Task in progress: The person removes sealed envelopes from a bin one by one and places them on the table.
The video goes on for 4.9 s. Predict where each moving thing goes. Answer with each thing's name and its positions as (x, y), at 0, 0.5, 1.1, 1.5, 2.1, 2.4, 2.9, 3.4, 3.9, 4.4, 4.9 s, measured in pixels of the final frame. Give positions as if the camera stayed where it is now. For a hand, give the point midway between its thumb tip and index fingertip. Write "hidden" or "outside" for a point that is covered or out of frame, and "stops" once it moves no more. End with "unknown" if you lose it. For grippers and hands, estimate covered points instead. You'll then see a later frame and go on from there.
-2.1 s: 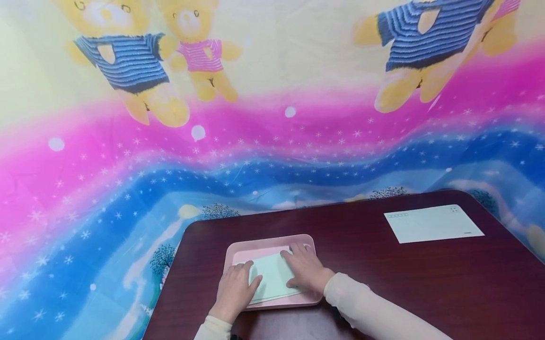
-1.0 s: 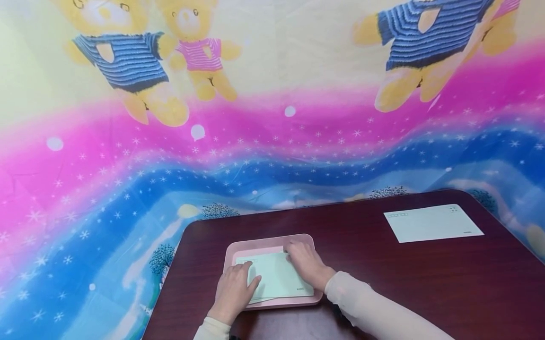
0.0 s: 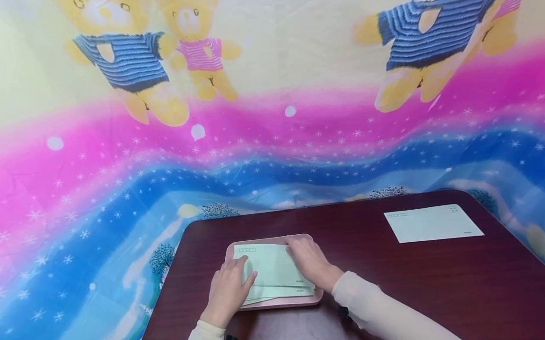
pale green envelope: (271, 265) (273, 259) (274, 252) (277, 250) (284, 246) (289, 247) (298, 248) (309, 245) (321, 247) (332, 250) (345, 250)
left hand: (253, 266) (252, 264) (252, 263) (253, 261) (260, 261) (263, 261) (268, 260) (275, 260) (284, 260) (290, 262) (298, 261)
right hand: (288, 249) (290, 247) (292, 241) (298, 239) (306, 236) (311, 237) (322, 239) (336, 237) (349, 239) (360, 243) (375, 245)

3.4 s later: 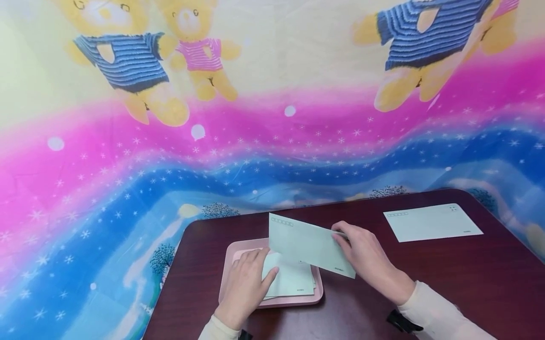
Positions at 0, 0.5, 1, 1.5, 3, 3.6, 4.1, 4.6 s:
pale green envelope: (309, 245) (321, 246) (331, 249) (344, 249) (364, 251) (361, 248) stops
left hand: (275, 259) (283, 259) (290, 261) (298, 260) (311, 264) (311, 262) (317, 259) (318, 258)
right hand: (335, 236) (348, 238) (359, 242) (374, 244) (391, 245) (389, 241) (388, 239) (385, 236)

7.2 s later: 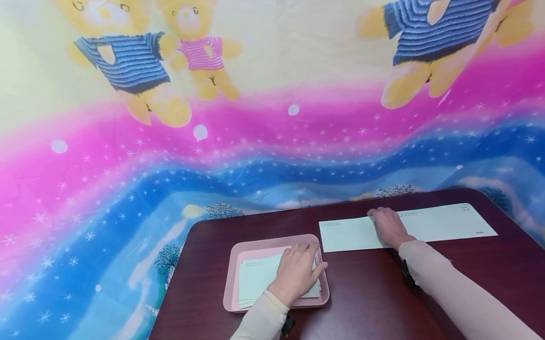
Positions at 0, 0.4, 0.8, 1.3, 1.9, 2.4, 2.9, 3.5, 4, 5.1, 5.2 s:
left hand: (325, 254) (326, 254) (329, 253) (329, 253) (328, 255) (325, 256) (320, 259) (313, 263) (306, 266) (288, 275) (287, 276)
right hand: (376, 219) (374, 217) (371, 216) (367, 220) (363, 228) (356, 234) (348, 243) (339, 252) (332, 261) (315, 272) (314, 274)

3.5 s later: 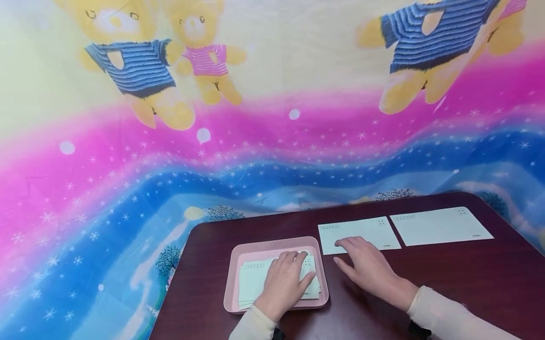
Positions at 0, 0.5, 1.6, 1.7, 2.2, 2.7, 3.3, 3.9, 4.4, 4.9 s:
left hand: (312, 263) (306, 267) (288, 276) (287, 277) (281, 279) (273, 279) (270, 275) stops
right hand: (339, 253) (332, 261) (314, 273) (313, 274) (306, 280) (298, 281) (296, 278) (296, 278) (295, 277) (293, 268)

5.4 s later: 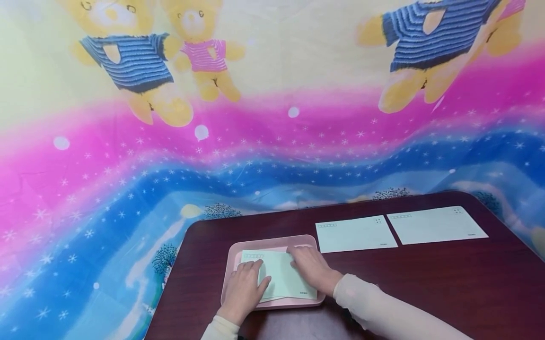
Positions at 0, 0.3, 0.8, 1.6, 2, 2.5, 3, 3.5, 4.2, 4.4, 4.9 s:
pale green envelope: (278, 274) (279, 273) (280, 267) (282, 257) (285, 257) (290, 254) (300, 253) (311, 253) (326, 257) (330, 258) (344, 260)
left hand: (268, 271) (267, 271) (265, 268) (267, 266) (268, 265) (269, 264) (273, 264) (278, 266) (284, 267) (287, 267) (290, 269)
right hand: (293, 260) (294, 257) (294, 251) (296, 245) (299, 245) (307, 242) (319, 240) (331, 241) (348, 245) (354, 245) (368, 248)

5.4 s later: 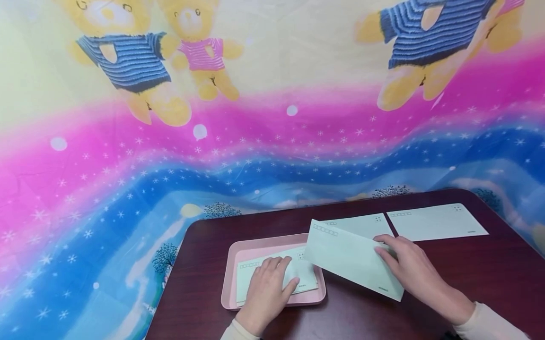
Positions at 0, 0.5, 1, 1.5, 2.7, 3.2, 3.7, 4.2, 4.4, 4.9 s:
pale green envelope: (353, 259) (365, 262) (379, 267) (391, 272) (408, 268) (416, 267) (423, 264) (431, 264) (434, 264) (440, 261)
left hand: (297, 269) (301, 270) (303, 270) (309, 272) (321, 275) (326, 277) (329, 278) (331, 279) (333, 280) (338, 280)
right hand: (378, 246) (391, 250) (404, 254) (412, 258) (429, 252) (436, 249) (441, 247) (449, 246) (453, 246) (459, 243)

